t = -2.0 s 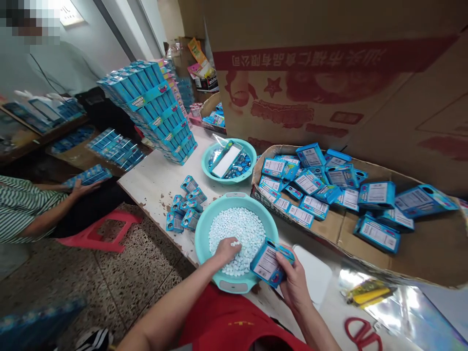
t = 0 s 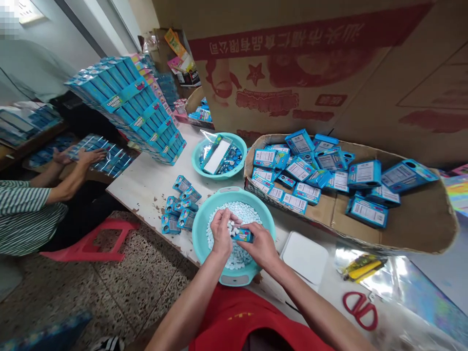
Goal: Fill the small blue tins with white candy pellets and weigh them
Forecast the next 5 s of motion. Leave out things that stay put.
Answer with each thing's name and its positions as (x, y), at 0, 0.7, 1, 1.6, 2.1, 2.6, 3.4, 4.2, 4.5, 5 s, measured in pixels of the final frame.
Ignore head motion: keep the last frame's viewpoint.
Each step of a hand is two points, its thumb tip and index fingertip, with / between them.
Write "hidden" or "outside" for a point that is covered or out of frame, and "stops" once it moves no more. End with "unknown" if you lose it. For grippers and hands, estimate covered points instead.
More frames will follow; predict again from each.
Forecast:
small blue tin: (244, 235) (242, 235) (250, 235) (248, 230) (242, 237) (244, 238) (244, 237) (244, 238) (285, 255) (318, 259)
left hand: (227, 208)/(229, 216) (221, 209)/(227, 216) (238, 239)/(227, 232) (243, 242)/(242, 240) (223, 210)/(223, 212) (227, 205)/(227, 212) (230, 204)/(230, 209) (229, 209)/(231, 214) (224, 209)/(224, 212) (253, 239)/(254, 238)
right hand: (239, 241)/(239, 229) (240, 238)/(240, 228) (248, 238)/(252, 228) (246, 230)/(250, 222) (239, 241)/(239, 230) (241, 240)/(242, 229) (242, 238)/(242, 229) (236, 240)/(239, 228) (285, 262)/(288, 248) (320, 268)/(329, 255)

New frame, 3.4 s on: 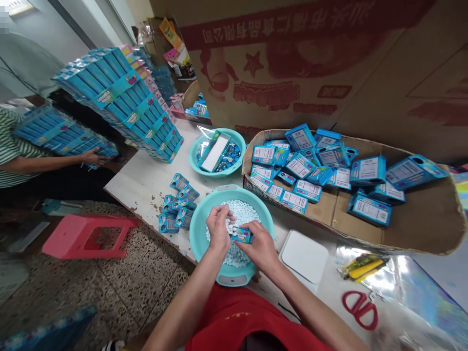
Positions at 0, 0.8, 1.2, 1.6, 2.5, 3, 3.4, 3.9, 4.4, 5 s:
small blue tin: (241, 235) (241, 236) (283, 254) (317, 257) (318, 257) (318, 258) (280, 243) (277, 239) (305, 246) (315, 256)
left hand: (226, 202)/(226, 207) (225, 207)/(227, 212) (220, 207)/(221, 210) (251, 236)/(252, 235) (239, 225)/(237, 229) (245, 235)/(245, 233) (250, 209)/(264, 215) (267, 232)/(264, 222) (253, 231)/(251, 224) (247, 228)/(246, 226)
right hand: (239, 236)/(239, 227) (233, 238)/(236, 227) (282, 262)/(287, 247) (319, 266)/(329, 252) (351, 268)/(351, 264) (320, 265)/(328, 255) (279, 246)/(281, 236) (273, 243)/(277, 233) (308, 256)/(315, 247) (329, 278)/(343, 264)

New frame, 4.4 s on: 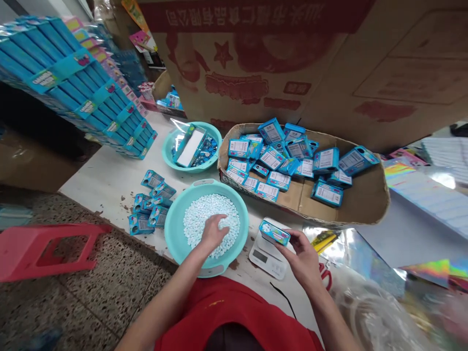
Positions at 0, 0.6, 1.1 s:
small blue tin: (274, 233) (284, 241) (284, 241)
right hand: (275, 241)/(282, 233) (295, 258)/(306, 245) (299, 261)/(303, 247)

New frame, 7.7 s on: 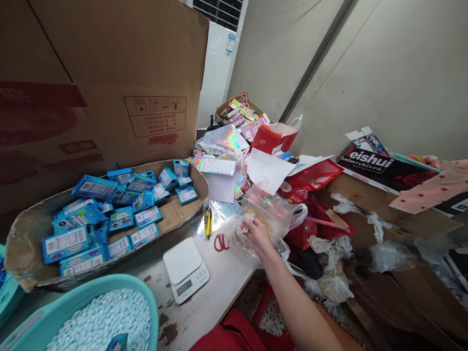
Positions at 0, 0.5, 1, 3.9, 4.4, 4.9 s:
small blue tin: hidden hidden outside (221, 212) (215, 303) outside
clear plastic bag with tape rolls: (260, 222) (252, 233) (235, 262) stops
right hand: (243, 217)/(245, 223) (254, 231)/(259, 216) (251, 262)/(251, 253) (222, 187)/(210, 188) (213, 318)/(202, 273) (164, 316)/(145, 321)

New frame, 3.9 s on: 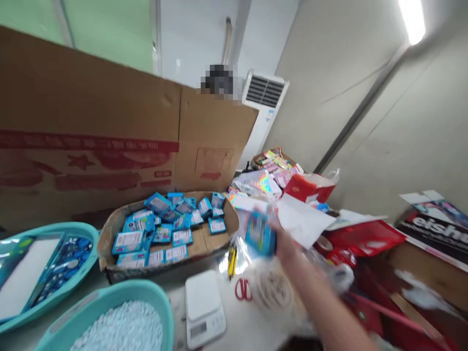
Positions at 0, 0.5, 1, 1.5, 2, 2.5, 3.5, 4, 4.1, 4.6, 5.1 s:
small blue tin: (260, 232) (243, 330) outside outside outside outside outside outside outside (147, 341) (141, 342)
right hand: (264, 211)/(252, 212) (241, 342)/(231, 296) (199, 318)/(178, 322) outside/(164, 346) outside outside outside outside outside (141, 349)/(150, 327) outside/(145, 332)

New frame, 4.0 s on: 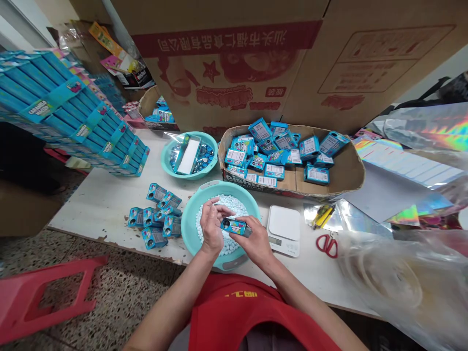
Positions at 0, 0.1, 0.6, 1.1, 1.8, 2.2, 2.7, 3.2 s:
small blue tin: (234, 226) (237, 227) (245, 222) (243, 221) (224, 229) (227, 230) (231, 229) (229, 226)
left hand: (213, 204)/(218, 200) (199, 204)/(206, 198) (245, 241)/(234, 233) (218, 218)/(220, 224) (199, 206)/(202, 209) (202, 202)/(206, 206) (207, 201)/(210, 204) (207, 202)/(213, 208)
right hand: (233, 232)/(235, 221) (235, 233)/(239, 220) (242, 223)/(247, 216) (241, 225)/(246, 217) (218, 234)/(223, 224) (221, 231)/(225, 221) stops

